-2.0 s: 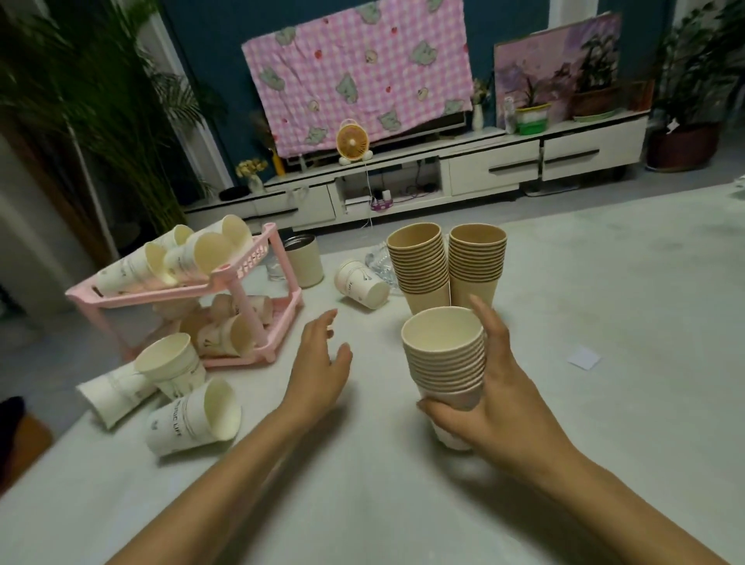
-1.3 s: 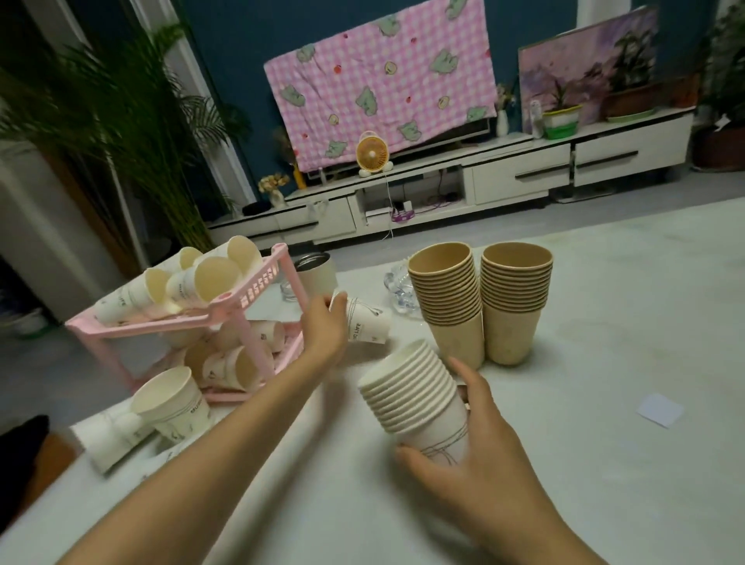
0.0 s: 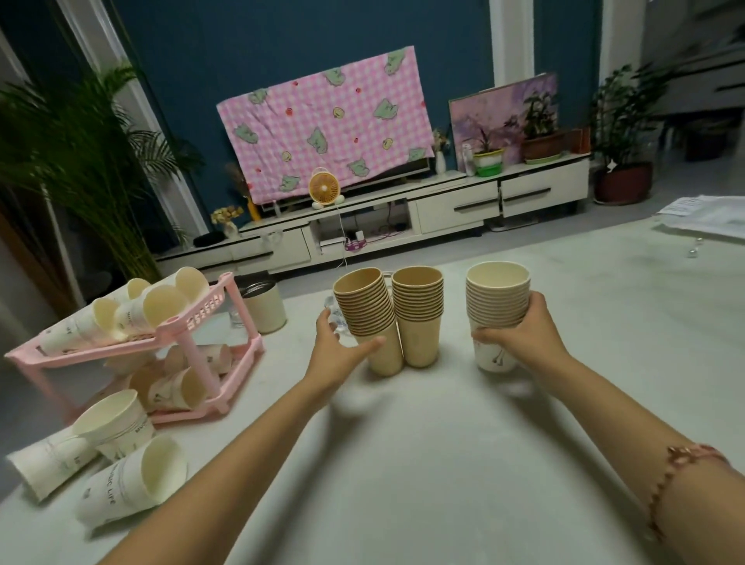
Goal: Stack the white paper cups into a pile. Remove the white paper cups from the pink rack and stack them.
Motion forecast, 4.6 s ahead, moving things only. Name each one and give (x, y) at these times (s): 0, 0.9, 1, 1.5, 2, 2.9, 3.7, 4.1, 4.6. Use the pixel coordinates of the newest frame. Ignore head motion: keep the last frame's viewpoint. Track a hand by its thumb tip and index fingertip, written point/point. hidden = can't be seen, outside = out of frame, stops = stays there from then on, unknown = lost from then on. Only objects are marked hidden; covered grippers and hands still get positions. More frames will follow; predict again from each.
stack of white paper cups: (497, 315) (458, 306) (458, 306) (458, 306) hidden hidden hidden hidden hidden
white paper cup with lettering: (133, 483) (133, 483) (133, 483) (119, 484) (53, 496) (50, 506) (31, 506) outside outside
white paper cup: (115, 425) (115, 425) (115, 425) (115, 425) (105, 424) (90, 463) hidden hidden hidden
white paper cup: (50, 461) (50, 461) (50, 461) (50, 461) (50, 461) (50, 461) (50, 461) (37, 462) outside
left hand: (385, 338)/(332, 303) (352, 373)/(316, 333) (326, 403)/(309, 362) (91, 510)/(82, 467) (77, 508)/(38, 480) (96, 492)/(22, 444) (82, 487)/(3, 473) (16, 519)/outside (42, 512)/outside
right hand: (470, 335)/(508, 295) (471, 339)/(498, 292) (441, 351)/(450, 310) (134, 530)/(126, 507) (51, 442)/(29, 447) outside/(12, 536) (71, 434)/(57, 441) (60, 458)/(25, 450) outside

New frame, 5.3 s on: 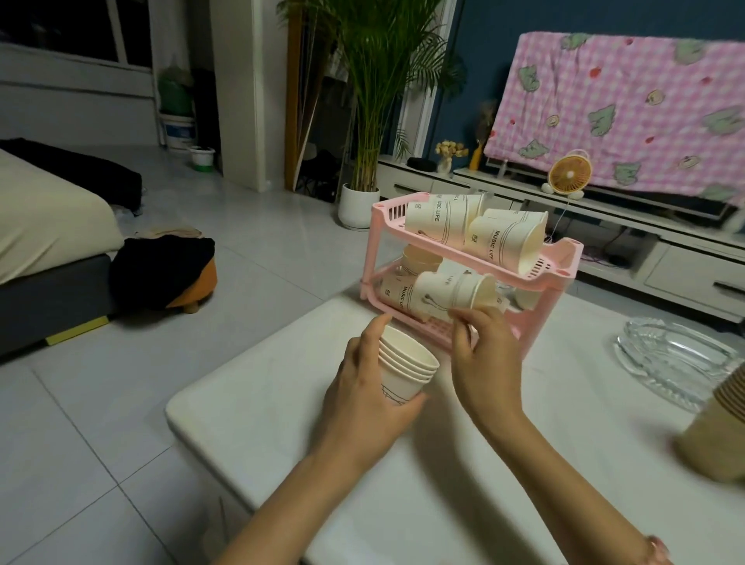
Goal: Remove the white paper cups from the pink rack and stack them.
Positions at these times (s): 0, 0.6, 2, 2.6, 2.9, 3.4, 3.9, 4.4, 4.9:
white paper cup with lettering: (402, 368) (400, 362) (413, 359) (404, 359) (431, 365) (475, 371) (468, 341) (456, 343) (431, 326)
white paper cup: (481, 298) (481, 298) (473, 314) (438, 288) (447, 302) (461, 334) hidden hidden hidden
white paper cup: (503, 242) (503, 242) (503, 242) (503, 242) (503, 242) (503, 242) (501, 235) (459, 306) hidden
left hand: (430, 392)/(393, 308) (429, 386)/(389, 304) (443, 387)/(407, 304) (431, 386)/(395, 304) (462, 396)/(416, 304) (502, 409)/(479, 318) (502, 378)/(457, 285) (483, 376)/(448, 279) (460, 364)/(410, 272)
right hand: (461, 321)/(448, 308) (432, 307)/(426, 296) (441, 334)/(448, 287) (432, 315)/(430, 313) (469, 307)/(463, 325) (498, 349)/(469, 353) (503, 250)/(497, 250) (488, 302)/(469, 294) (452, 237)/(450, 215)

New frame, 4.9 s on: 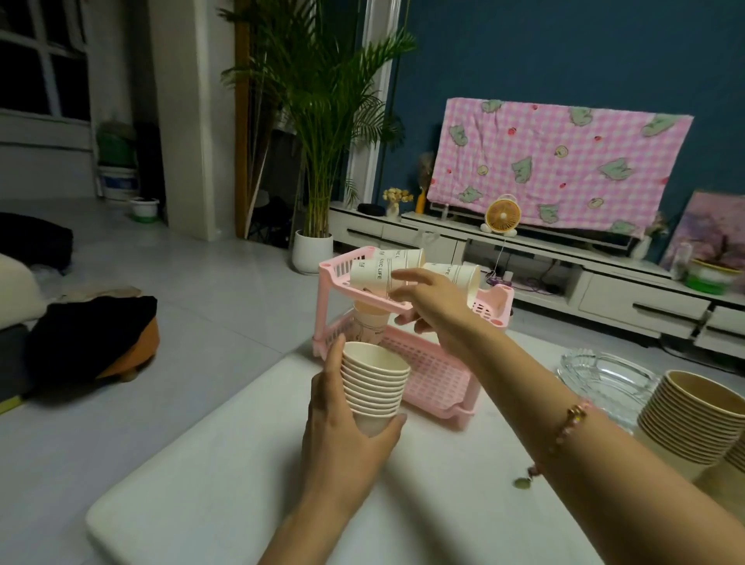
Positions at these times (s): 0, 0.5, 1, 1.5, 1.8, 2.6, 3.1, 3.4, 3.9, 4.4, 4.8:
white paper cup with lettering: (374, 388) (365, 394) (387, 402) (380, 390) (386, 392) (343, 368) (360, 398) (313, 389) (305, 388) (552, 508) (570, 477)
white paper cup: (369, 323) (369, 323) (369, 323) (369, 323) (369, 323) (369, 323) (369, 323) (369, 323) (376, 348) (583, 471) hidden
white paper cup: (380, 273) (378, 337) (385, 364) hidden hidden hidden hidden hidden hidden hidden hidden
white paper cup: (456, 281) (456, 281) (456, 281) (453, 282) (390, 342) hidden hidden hidden hidden hidden hidden
white paper cup: (405, 259) (405, 259) (405, 259) (405, 259) (405, 259) (378, 255) (355, 355) hidden hidden hidden hidden
left hand: (406, 422)/(349, 336) (402, 423)/(332, 336) (420, 429)/(370, 337) (411, 423)/(367, 341) (416, 420)/(357, 331) (381, 405)/(320, 320) (398, 412)/(343, 335) (325, 437)/(319, 339) (327, 409)/(316, 326) outside/(553, 440) (608, 530)/(537, 403)
right hand: (390, 295)/(388, 273) (413, 332)/(395, 328) (384, 372)/(364, 374) (467, 274)/(465, 268) (407, 352)/(392, 343) (400, 252)/(395, 237) (349, 361)/(328, 355) (359, 361)/(363, 318) (374, 376)/(365, 375) (616, 528)/(583, 534) outside

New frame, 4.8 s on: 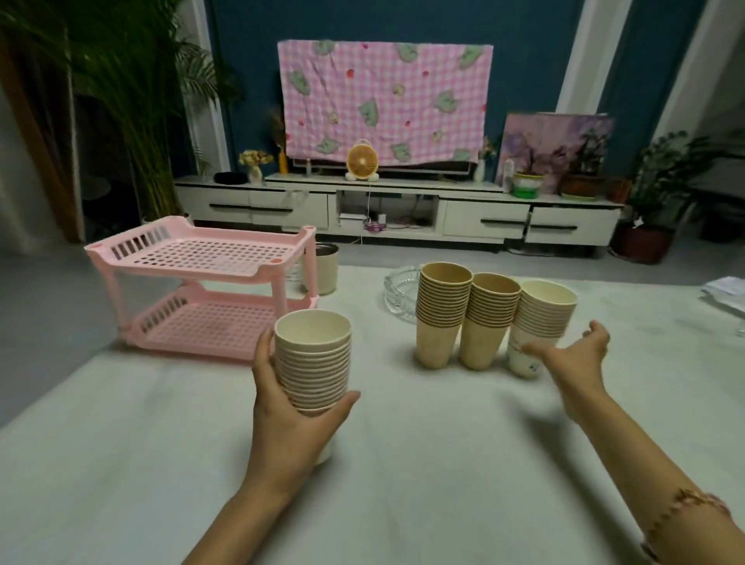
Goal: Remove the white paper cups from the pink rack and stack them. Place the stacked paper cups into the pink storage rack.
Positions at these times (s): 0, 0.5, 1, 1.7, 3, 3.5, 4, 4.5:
stack of white paper cups: (539, 326) (554, 334) (394, 377) (192, 342) (252, 238) stops
stack of brown paper cups: (441, 315) (441, 315) (441, 315) (441, 315) (441, 317) (313, 408) (172, 313) (205, 296)
stack of brown paper cups: (489, 320) (489, 320) (489, 320) (489, 320) (488, 322) (397, 399) (234, 310) (250, 300)
white paper cup with lettering: (313, 373) (321, 375) (258, 379) (107, 345) (188, 232) stops
left hand: (360, 401)/(287, 322) (364, 395)/(302, 330) (297, 398)/(236, 341) (155, 349)/(88, 315) (452, 357)/(398, 294) (345, 390)/(320, 346) (211, 302)/(187, 298) (228, 276)/(212, 270)
right hand: (522, 341)/(588, 318) (524, 360)/(559, 336) (371, 442)/(390, 376) (166, 390)/(193, 350) (456, 352)/(511, 300) (370, 417)/(391, 335) (207, 305)/(249, 301) (220, 316)/(249, 299)

